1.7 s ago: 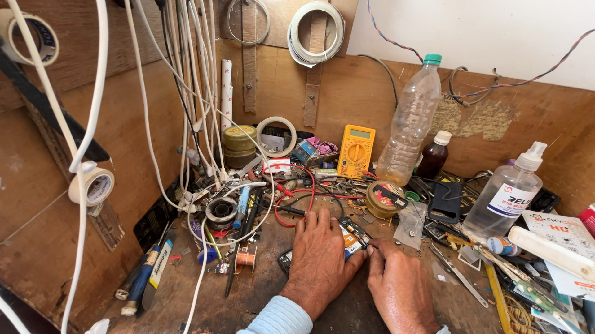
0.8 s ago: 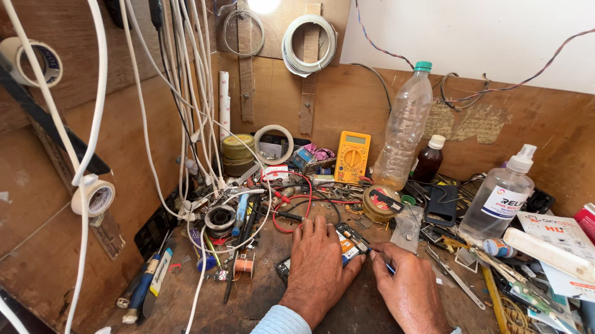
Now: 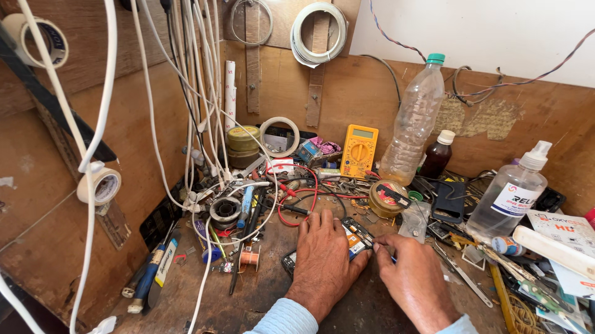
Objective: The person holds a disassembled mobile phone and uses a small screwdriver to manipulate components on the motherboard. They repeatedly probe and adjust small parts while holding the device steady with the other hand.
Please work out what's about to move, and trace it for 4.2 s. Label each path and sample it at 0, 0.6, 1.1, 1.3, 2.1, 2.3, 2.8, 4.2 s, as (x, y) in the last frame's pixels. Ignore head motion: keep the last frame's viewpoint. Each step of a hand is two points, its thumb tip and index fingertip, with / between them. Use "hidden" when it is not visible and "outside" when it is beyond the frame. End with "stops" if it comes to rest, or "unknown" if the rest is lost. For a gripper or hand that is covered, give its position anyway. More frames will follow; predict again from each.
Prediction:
opened black smartphone with orange flex cable: (330, 248) (332, 249) (336, 247) (340, 248) (343, 257) (337, 256) (348, 255) (347, 250)
small blue screwdriver: (390, 256) (404, 225) (407, 245) (408, 245) (424, 240) (429, 233) (431, 229) (425, 229)
left hand: (366, 255)/(333, 223) (366, 253)/(333, 230) (370, 254)/(340, 217) (373, 256)/(338, 209) (373, 258)/(343, 217) (368, 236)/(353, 221) (375, 232)/(379, 219) (369, 221)/(375, 214)
right hand: (378, 248)/(379, 244) (406, 230)/(405, 220) (400, 239)/(400, 228) (400, 235)/(406, 229) (416, 232)/(419, 221) (424, 228)/(419, 216) (416, 235)/(423, 214) (409, 241)/(418, 216)

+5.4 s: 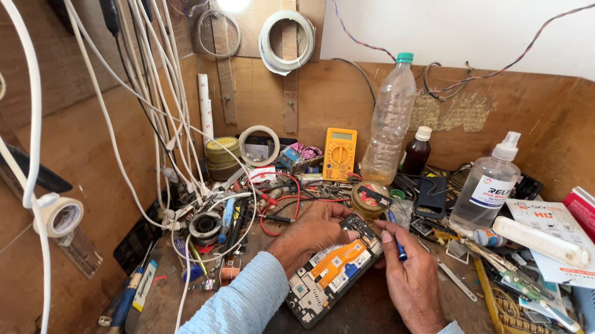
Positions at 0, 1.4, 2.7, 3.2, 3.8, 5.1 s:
opened black smartphone with orange flex cable: (335, 269) (332, 224) (315, 215) (314, 215) (318, 217) (320, 216)
left hand: (357, 237)/(360, 222) (353, 223)/(346, 215) (316, 216)/(305, 200) (317, 214)/(304, 198) (318, 214)/(311, 201) (318, 214)/(311, 200)
right hand: (383, 233)/(378, 222) (389, 232)/(378, 219) (412, 225)/(393, 228) (397, 229)/(388, 230) (395, 228)/(386, 235) (385, 236)/(380, 239)

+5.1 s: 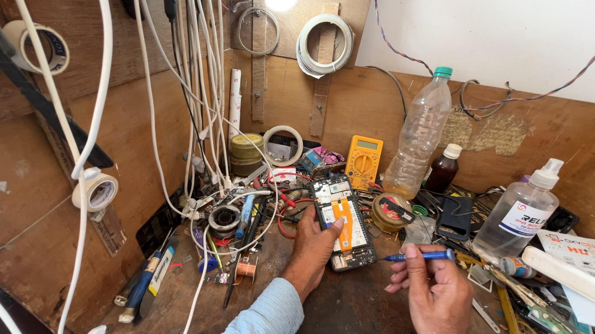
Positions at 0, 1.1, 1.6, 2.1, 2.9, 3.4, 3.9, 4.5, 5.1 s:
small blue screwdriver: (416, 256) (416, 257) (418, 256) (417, 257) (413, 238) (387, 250) (383, 246) (380, 240) (380, 241)
left hand: (341, 220)/(334, 205) (341, 221)/(334, 205) (341, 221)/(334, 205) (342, 221)/(335, 210) (338, 221)/(329, 210) (336, 221)/(328, 212) stops
right hand: (411, 251)/(405, 253) (422, 247)/(406, 255) (423, 246)/(409, 255) (424, 246)/(409, 255) (399, 240)/(394, 249) (373, 253)/(374, 243) (369, 249)/(376, 247) (368, 245)/(371, 245) (365, 254)/(368, 258)

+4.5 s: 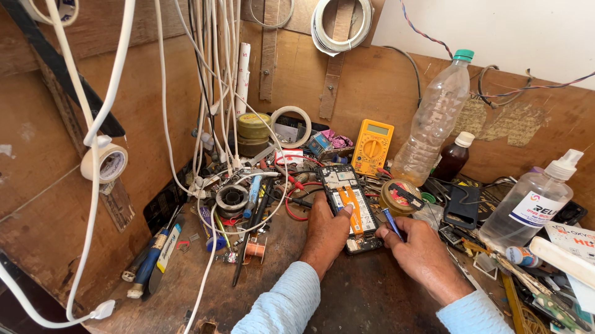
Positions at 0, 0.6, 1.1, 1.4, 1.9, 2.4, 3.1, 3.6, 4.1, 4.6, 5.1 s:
small blue screwdriver: (392, 225) (391, 226) (393, 226) (392, 226) (395, 225) (397, 224) (416, 220) (411, 225) (414, 225) (416, 224) (406, 226)
right hand: (379, 230)/(382, 230) (376, 238)/(379, 242) (375, 238)/(377, 241) (374, 238)/(378, 240) (380, 233)/(380, 241) (383, 232)/(382, 242) (422, 210)/(415, 206) (413, 220)/(435, 200) (420, 219)/(443, 199) (423, 218)/(444, 199) (410, 221)/(430, 202)

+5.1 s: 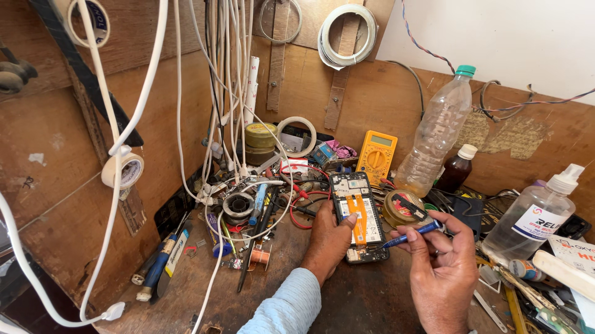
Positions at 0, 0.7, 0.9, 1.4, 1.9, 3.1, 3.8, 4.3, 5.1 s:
opened black smartphone with orange flex cable: (359, 217) (357, 218) (359, 218) (364, 210) (383, 218) (357, 254) (361, 249) (359, 247) (356, 248)
small blue screwdriver: (408, 237) (397, 234) (414, 229) (439, 238) (445, 247) (454, 257) (418, 253) (415, 252) (402, 254)
left hand: (354, 215)/(350, 204) (356, 216)/(350, 206) (355, 217)/(349, 206) (364, 209)/(354, 199) (391, 229)/(382, 230) (392, 267)/(356, 234) (396, 264)/(376, 231) (385, 260)/(367, 231) (382, 261)/(366, 232)
right hand: (412, 231)/(432, 213) (398, 232)/(416, 209) (421, 222)/(440, 204) (426, 230)/(412, 240) (425, 239)/(420, 249) (466, 226)/(446, 230) (414, 250)/(422, 249) (406, 243)/(409, 237) (390, 248)/(390, 242)

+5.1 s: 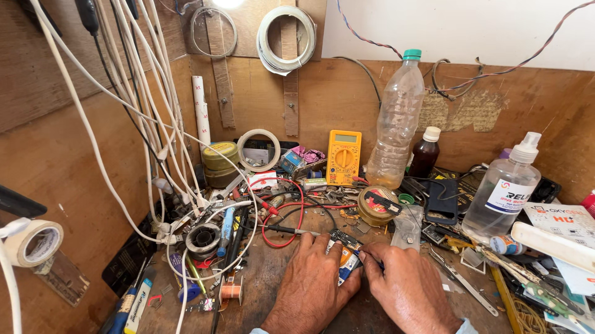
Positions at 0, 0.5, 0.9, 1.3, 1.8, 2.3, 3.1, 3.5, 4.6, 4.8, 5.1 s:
opened black smartphone with orange flex cable: (327, 265) (329, 265) (329, 266) (329, 266) (330, 268) (332, 265) (333, 265) (332, 265) (333, 266) (334, 264) (343, 262)
small blue screwdriver: (376, 262) (363, 261) (376, 264) (364, 256) hidden hidden hidden hidden (385, 257) (392, 251) (420, 237)
left hand: (355, 275)/(335, 244) (357, 275)/(337, 246) (356, 276)/(337, 246) (358, 276)/(337, 250) (359, 278)/(339, 251) (357, 276)/(337, 246) (357, 275)/(338, 246) (356, 275)/(338, 247) (360, 276)/(334, 232) (364, 280)/(323, 219) (369, 278)/(336, 205)
right hand: (362, 258)/(362, 250) (365, 264)/(364, 251) (363, 258)/(364, 250) (364, 255)/(363, 251) (365, 260)/(364, 251) (367, 259)/(364, 251) (363, 268)/(363, 248) (364, 270)/(362, 247) (376, 249)/(383, 243) (389, 246)/(393, 238) (418, 240)/(418, 225)

